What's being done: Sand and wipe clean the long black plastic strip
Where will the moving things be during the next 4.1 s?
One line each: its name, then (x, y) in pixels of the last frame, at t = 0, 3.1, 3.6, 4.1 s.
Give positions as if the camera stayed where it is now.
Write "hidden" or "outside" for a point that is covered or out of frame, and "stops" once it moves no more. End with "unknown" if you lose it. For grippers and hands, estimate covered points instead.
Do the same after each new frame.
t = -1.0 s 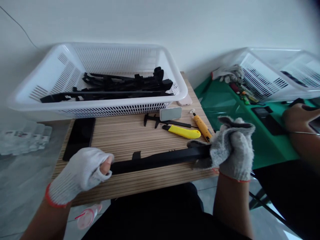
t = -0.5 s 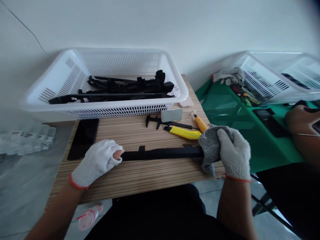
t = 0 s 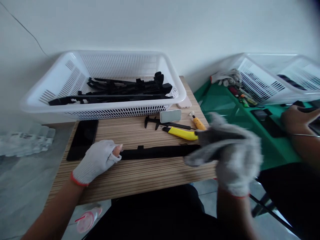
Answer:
long black plastic strip: (160, 152) (157, 146) stops
gray cleaning cloth: (215, 141) (169, 157) stops

